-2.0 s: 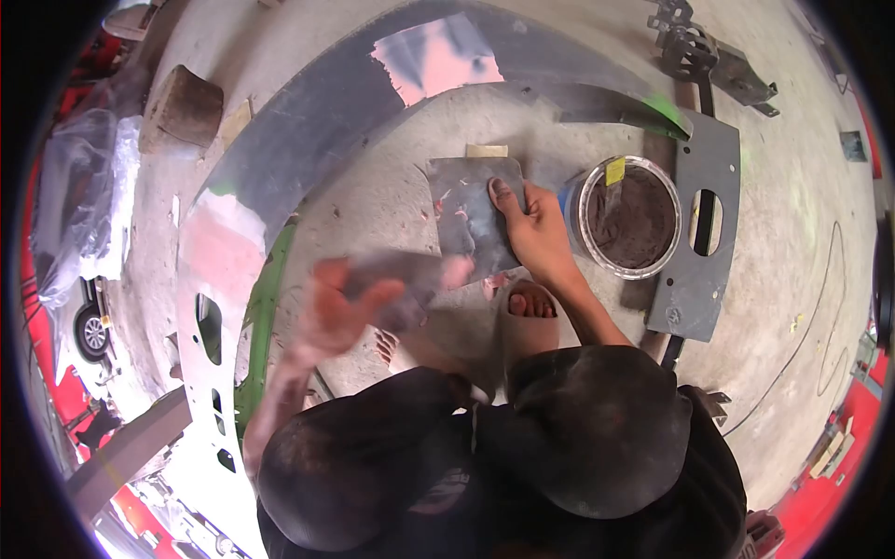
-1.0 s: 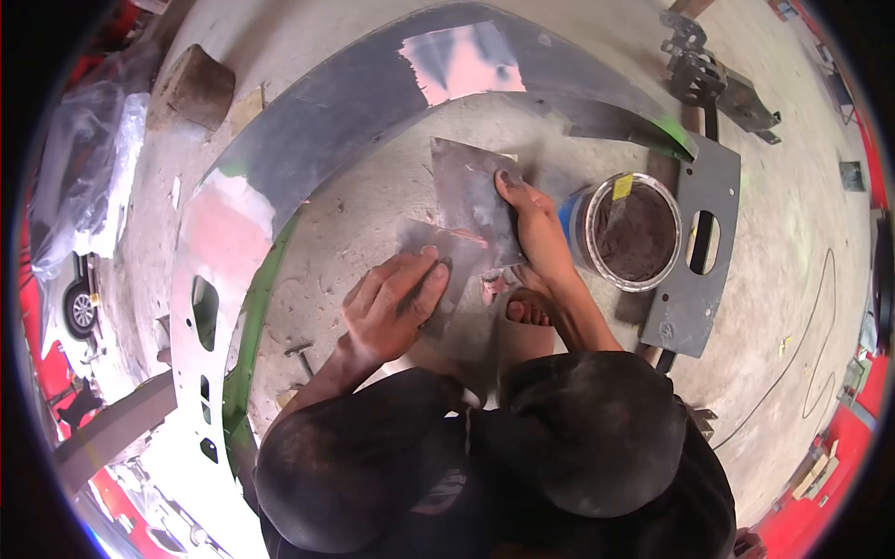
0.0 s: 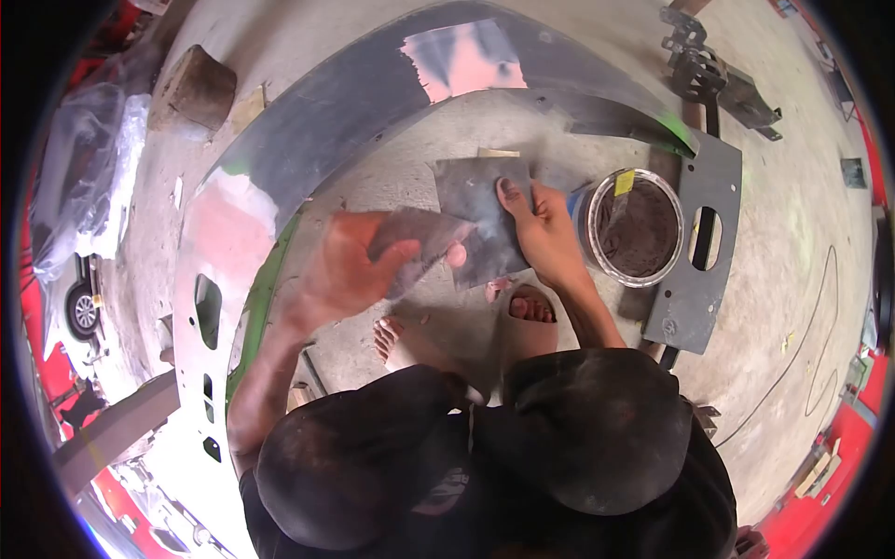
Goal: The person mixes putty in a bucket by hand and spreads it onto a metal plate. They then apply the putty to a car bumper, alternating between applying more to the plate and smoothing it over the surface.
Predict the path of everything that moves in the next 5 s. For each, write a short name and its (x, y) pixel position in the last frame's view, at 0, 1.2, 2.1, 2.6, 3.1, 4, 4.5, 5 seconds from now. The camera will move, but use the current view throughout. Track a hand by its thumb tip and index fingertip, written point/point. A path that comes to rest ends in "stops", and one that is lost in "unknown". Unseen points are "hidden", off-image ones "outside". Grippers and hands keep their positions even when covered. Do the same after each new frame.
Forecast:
thin metal putty spreader: (417, 246) (399, 232) (426, 229) (446, 284) (440, 263) (449, 278) (395, 228) (460, 21)
dark metal mixing plate: (484, 218) (496, 201) (482, 212) (480, 220) (494, 201) (486, 235) (499, 221) (493, 232)
left hand: (404, 240)/(407, 227) (386, 249)/(393, 233) (407, 244)/(439, 220) (426, 284)/(433, 271) (420, 287)/(442, 257) (449, 273)/(448, 270) (378, 208)/(392, 199) (463, 19)/(449, 18)
right hand: (502, 183)/(496, 208) (520, 170)/(501, 183) (508, 179)/(500, 206) (499, 191)/(495, 219) (509, 175)/(489, 190) (496, 215)/(497, 227) (515, 195)/(513, 212) (509, 206)/(504, 226)

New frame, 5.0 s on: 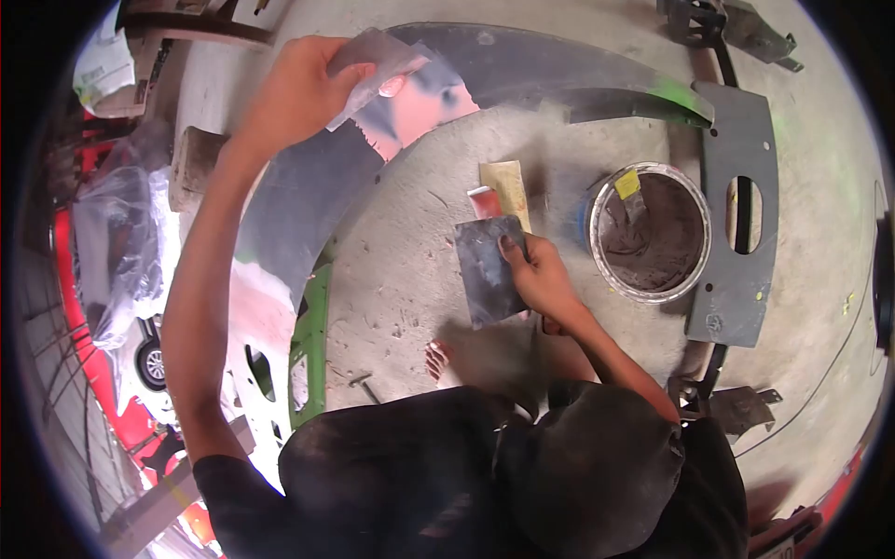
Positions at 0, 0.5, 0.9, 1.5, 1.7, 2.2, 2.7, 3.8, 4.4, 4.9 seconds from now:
thin metal putty spreader: (372, 70) (406, 78) (418, 84) (428, 105) (430, 116) (338, 124) (374, 70) (425, 96) (433, 142) (350, 95)
dark metal mixing plate: (492, 270) (492, 261) (481, 262) (484, 261) (485, 261) (515, 255) (506, 257) (484, 258) (484, 259) (496, 258)
left hand: (370, 69)/(361, 69) (379, 97)/(409, 79) (389, 100)/(422, 82) (398, 120)/(434, 100) (416, 134)/(443, 112) (344, 107)/(350, 111) (360, 70)/(367, 61) (393, 117)/(425, 93) (421, 182)/(450, 148) (351, 88)/(345, 94)
right hand: (503, 240)/(505, 259) (500, 234)/(502, 253) (491, 235)/(498, 256) (495, 232)/(500, 257) (495, 232)/(499, 256) (526, 224)/(519, 246) (517, 230)/(513, 249) (496, 231)/(492, 252) (496, 229)/(494, 250) (508, 226)/(503, 252)

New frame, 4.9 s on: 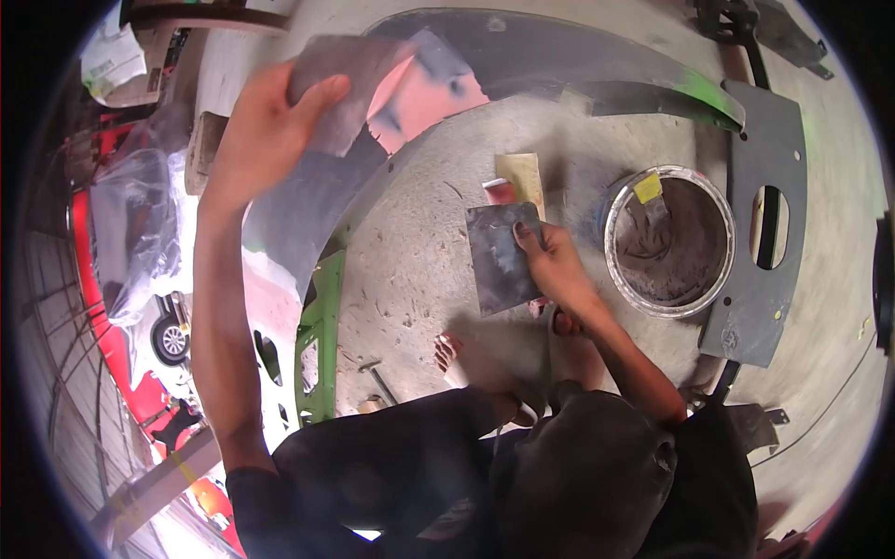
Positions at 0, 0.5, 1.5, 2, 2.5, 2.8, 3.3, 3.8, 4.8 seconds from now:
thin metal putty spreader: (345, 88) (400, 63) (429, 93) (430, 126) (407, 166) (335, 197) (386, 48) (415, 50) (427, 127)
left hand: (345, 82)/(342, 87) (382, 74)/(395, 55) (390, 122)/(432, 83) (378, 164)/(436, 109) (361, 192)/(420, 141) (324, 210)/(334, 167) (375, 49)/(357, 51) (385, 73)/(417, 48) (377, 159)/(438, 104)
right hand: (519, 225)/(514, 251) (525, 224)/(518, 248) (518, 222)/(509, 241) (521, 227)/(510, 226) (523, 224)/(514, 241) (528, 223)/(523, 247) (523, 228)/(516, 249) (519, 230)/(513, 248) (519, 230)/(513, 255)

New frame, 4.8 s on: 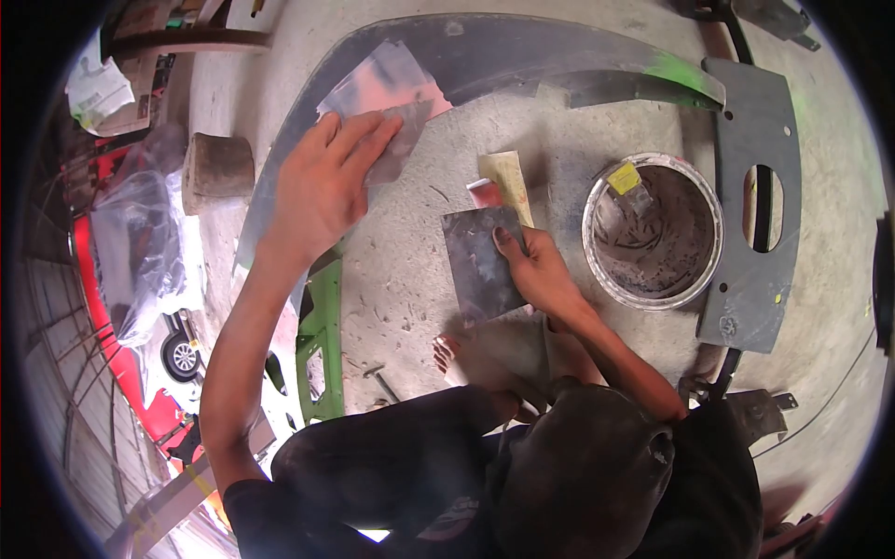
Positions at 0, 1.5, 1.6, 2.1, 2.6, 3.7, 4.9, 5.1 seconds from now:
thin metal putty spreader: (392, 140) (361, 80) (370, 86) (396, 138) (324, 270) (425, 329) (395, 340) (401, 339)
dark metal mixing plate: (485, 263) (486, 263) (481, 266) (478, 267) (482, 252) (462, 227) (462, 262) (466, 254)
left hand: (348, 175)/(398, 117) (342, 109)/(372, 71) (346, 118)/(375, 76) (360, 173)/(403, 120) (301, 263)/(323, 247) (426, 334)/(420, 323) (377, 349)/(399, 332) (381, 347)/(404, 330)
right hand: (498, 231)/(495, 256) (497, 231)/(494, 254) (491, 232)/(489, 257) (490, 237)/(488, 258) (502, 218)/(492, 246) (485, 199)/(469, 205) (475, 225)/(484, 251) (473, 219)/(485, 246)

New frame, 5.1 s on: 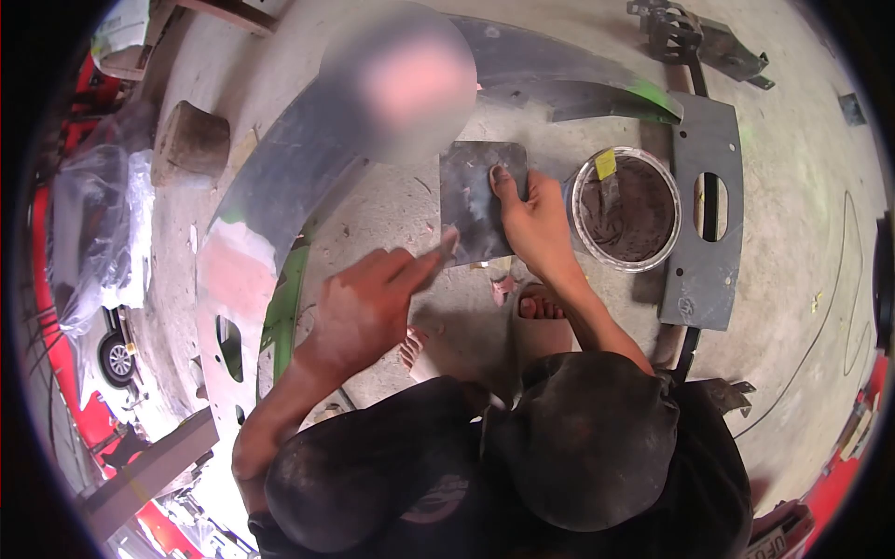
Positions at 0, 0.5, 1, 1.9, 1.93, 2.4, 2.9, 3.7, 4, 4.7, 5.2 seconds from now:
thin metal putty spreader: (427, 266) (398, 241) (387, 251) (426, 253) (430, 258) (407, 254) (396, 254) (390, 238) (428, 288) (385, 53) (401, 58)
left hand: (402, 276)/(434, 254) (387, 248)/(405, 229) (376, 270)/(397, 235) (396, 274)/(432, 244) (401, 279)/(436, 251) (395, 277)/(416, 240) (361, 279)/(398, 237) (386, 245)/(415, 226) (420, 288)/(437, 272) (382, 54)/(378, 48) (385, 67)/(413, 52)
right hand: (497, 170)/(499, 199) (492, 175)/(493, 206) (500, 176)/(493, 201) (501, 172)/(495, 199) (501, 174)/(495, 200) (492, 175)/(480, 197) (506, 157)/(495, 178) (494, 173)/(492, 202) (493, 183)/(489, 209) (510, 184)/(501, 203) (510, 177)/(502, 196)

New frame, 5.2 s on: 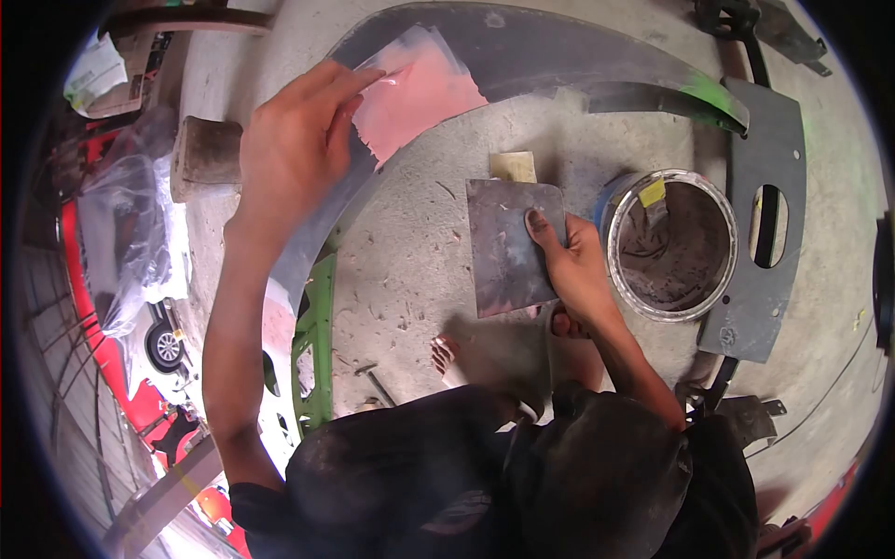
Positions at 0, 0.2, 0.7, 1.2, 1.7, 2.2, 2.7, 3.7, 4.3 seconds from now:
thin metal putty spreader: (366, 88) (375, 90) (394, 120) (407, 177) (345, 92) (371, 101) (380, 177) (318, 322) (401, 378)
dark metal mixing plate: (513, 246) (513, 245) (512, 242) (514, 248) (505, 258) (502, 252) (498, 257) (478, 250) (475, 274)
left hand: (347, 104)/(380, 76) (345, 121)/(382, 81) (361, 150)/(402, 107) (364, 206)/(412, 160) (329, 102)/(360, 78) (345, 136)/(378, 90) (372, 212)/(403, 166) (309, 333)/(318, 314) (412, 375)/(408, 359)
right hand: (532, 214)/(524, 231) (532, 213)/(522, 229) (531, 211)/(521, 227) (534, 215)/(524, 234) (523, 225)/(515, 242) (515, 218)/(509, 235) (516, 228)/(515, 248) (516, 220)/(506, 231) (513, 242)/(490, 245)

